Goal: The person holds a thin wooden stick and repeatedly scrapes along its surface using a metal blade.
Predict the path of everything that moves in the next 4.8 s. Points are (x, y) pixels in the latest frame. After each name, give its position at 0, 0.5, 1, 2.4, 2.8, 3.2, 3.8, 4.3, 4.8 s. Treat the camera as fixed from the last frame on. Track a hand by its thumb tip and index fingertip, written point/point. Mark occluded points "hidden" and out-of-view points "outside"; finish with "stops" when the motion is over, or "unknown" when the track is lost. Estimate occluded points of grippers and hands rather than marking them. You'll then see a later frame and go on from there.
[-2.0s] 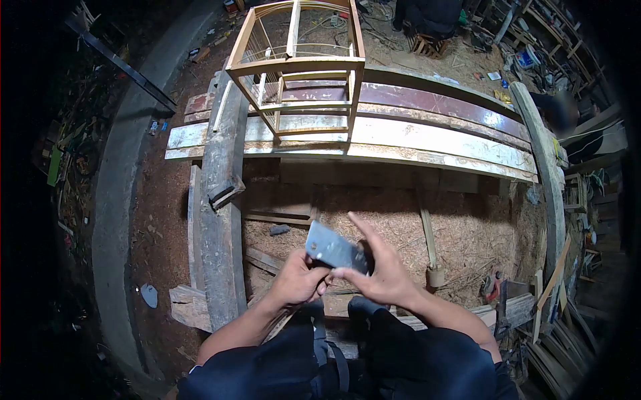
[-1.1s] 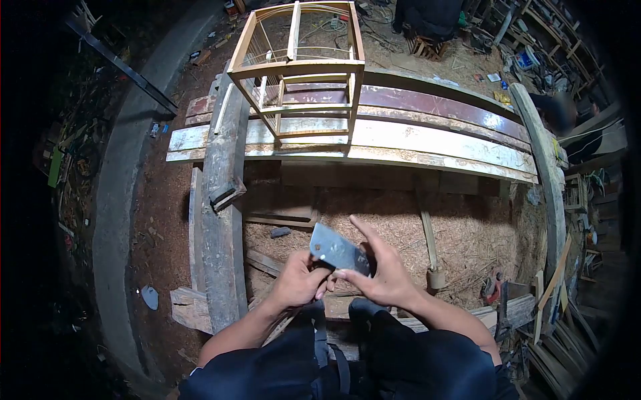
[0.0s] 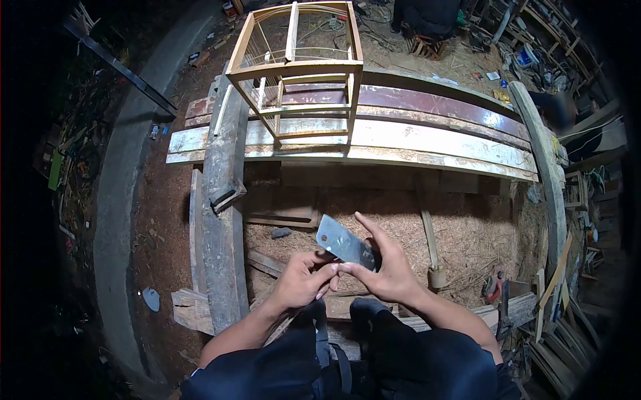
metal cleaver blade: (350, 246) (342, 252) (340, 260) (388, 240) (392, 236) (387, 240) (409, 231) (402, 226) (386, 226)
thin wooden stick: (292, 313) (292, 313) (290, 314) (329, 271) (328, 268) (321, 271) (296, 231) (282, 170) (258, 162)
left hand: (337, 270)/(342, 274) (338, 270)/(347, 267) (338, 267)/(341, 270) (347, 265)/(355, 258) (342, 262)/(345, 253) (341, 262)/(345, 249) (289, 238)/(276, 235) (181, 207)/(143, 220) (252, 168)/(232, 154)
right hand: (344, 269)/(360, 217) (343, 271)/(359, 217) (339, 283)/(352, 223) (363, 240)/(365, 242) (371, 236)/(366, 240) (368, 235)/(363, 241) (402, 209)/(397, 212) (399, 199)/(392, 203) (376, 201)/(369, 208)

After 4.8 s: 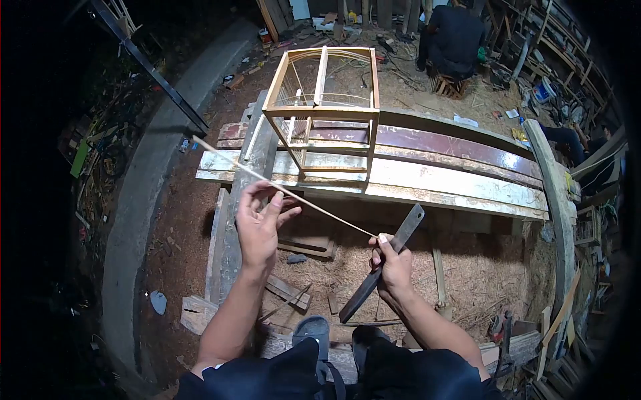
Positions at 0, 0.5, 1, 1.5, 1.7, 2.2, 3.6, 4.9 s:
metal cleaver blade: (390, 256) (397, 261) (405, 271) stops
thin wooden stick: (283, 190) (266, 115) (289, 74) (295, 75) (294, 76) (287, 74) (303, 70) (330, 67)
left hand: (279, 195)/(263, 180) (293, 115)/(295, 105) (315, 85)/(315, 79) (322, 88)/(323, 84) (322, 91)/(320, 87) (310, 89)/(302, 76) (325, 92)/(316, 66) (342, 90)/(340, 87)
right hand: (383, 234)/(376, 239) (388, 239)/(383, 249) (400, 249)/(398, 256) stops

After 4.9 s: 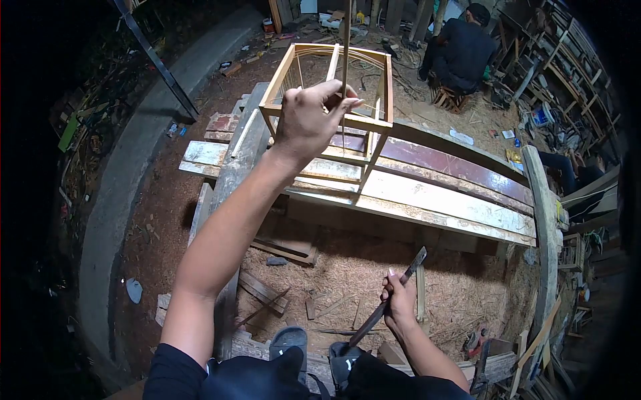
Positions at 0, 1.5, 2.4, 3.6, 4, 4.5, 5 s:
metal cleaver blade: (395, 293) (396, 295) (415, 280) (479, 200) (474, 221) (447, 267) (414, 312)
thin wooden stick: (345, 70) (307, 74) (351, 102) (403, 217) (410, 255) (385, 262) (362, 252)
wooden birdcage frame: (333, 119) (317, 122) (314, 128) stops
left hand: (354, 100)/(352, 95) (326, 116)/(326, 114) (354, 129)/(359, 126) (369, 239)/(374, 236) (358, 293)/(370, 280) (346, 311)/(361, 297) (332, 303)/(346, 284)
right hand: (391, 271)/(389, 277) (398, 269)/(394, 276) (411, 257)/(404, 261) (478, 166)/(475, 174) (477, 188)/(476, 195) (458, 225)/(441, 225) (426, 292)/(399, 295)

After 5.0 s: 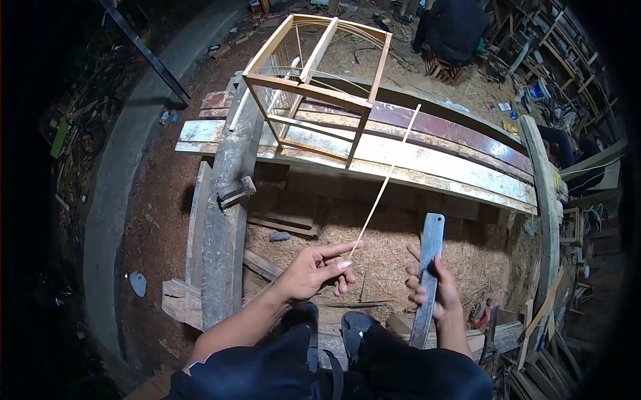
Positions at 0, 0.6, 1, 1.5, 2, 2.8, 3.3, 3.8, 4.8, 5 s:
metal cleaver blade: (429, 272) (341, 271) (347, 262) (334, 273) (334, 267) (333, 268) (333, 270) (347, 254) (364, 232) (371, 225)
thin wooden stick: (374, 209) (374, 223) (375, 223) (371, 222) (366, 212) (362, 212) (365, 217) (367, 220) (367, 229) (372, 226)
left hand: (347, 265)/(359, 245) (338, 279)/(349, 249) (342, 282)/(358, 253) (332, 281)/(351, 263) (335, 281)/(345, 244) (333, 281)/(344, 243) (333, 278)/(350, 259) (334, 283)/(353, 268) (335, 278)/(353, 253) (338, 279)/(353, 252)
right hand: (439, 251)/(412, 255) (364, 294)/(355, 267) (373, 284)/(368, 252) (364, 293)/(355, 261) (362, 290)/(351, 259) (359, 292)/(348, 261) (364, 293)/(353, 264) (366, 285)/(357, 256) (382, 260)/(378, 231) (387, 251)/(385, 222)

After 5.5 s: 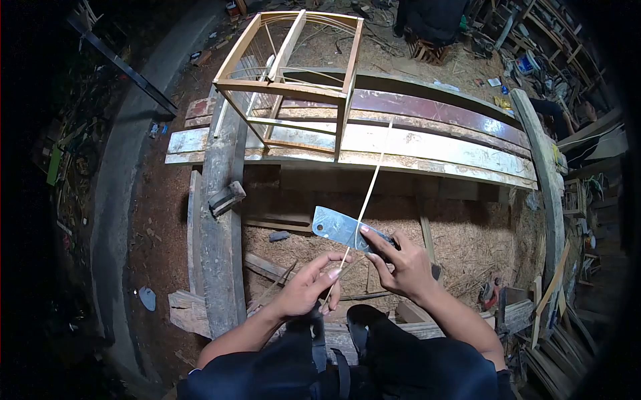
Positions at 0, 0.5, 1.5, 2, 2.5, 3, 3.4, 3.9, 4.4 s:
metal cleaver blade: (352, 233) (347, 245) (413, 199) (402, 201) (394, 195) (442, 173) (407, 198) (446, 182) (347, 249)
thin wooden stick: (360, 220) (354, 227) (368, 243) (355, 247) (350, 245) (339, 240) (359, 245) (371, 247) (366, 219)
left hand: (338, 272)/(351, 257) (336, 264)/(349, 269) (339, 279)/(349, 287) (333, 279)/(343, 286) (333, 270)/(343, 279) (319, 272)/(329, 283) (341, 269)/(351, 277) (343, 274)/(356, 274) (345, 266)/(358, 266)
right hand: (371, 257)/(365, 230) (368, 265)/(358, 240) (417, 217)/(418, 195) (405, 213)/(404, 194) (398, 204)/(398, 189) (444, 183)/(446, 173) (397, 187)/(396, 199) (433, 174)/(433, 185) (373, 273)/(361, 249)

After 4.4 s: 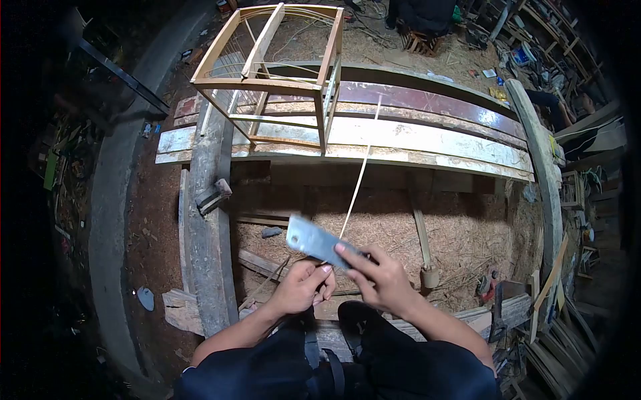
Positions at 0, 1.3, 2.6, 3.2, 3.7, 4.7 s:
metal cleaver blade: (329, 247) (332, 245) (358, 208) (346, 221) (336, 229) (353, 206)
thin wooden stick: (349, 215) (348, 218) (381, 227) (378, 214) (368, 213) (355, 228)
left hand: (327, 264)/(342, 264) (318, 277)/(330, 285) (325, 296)/(344, 285) (330, 302)/(341, 297) (336, 293)/(343, 289) (328, 272)/(344, 254)
right hand: (357, 271)/(342, 247) (359, 272)/(346, 243) (373, 241)/(369, 212) (366, 251)/(370, 218) (357, 258)/(364, 219) (372, 238)/(365, 217)

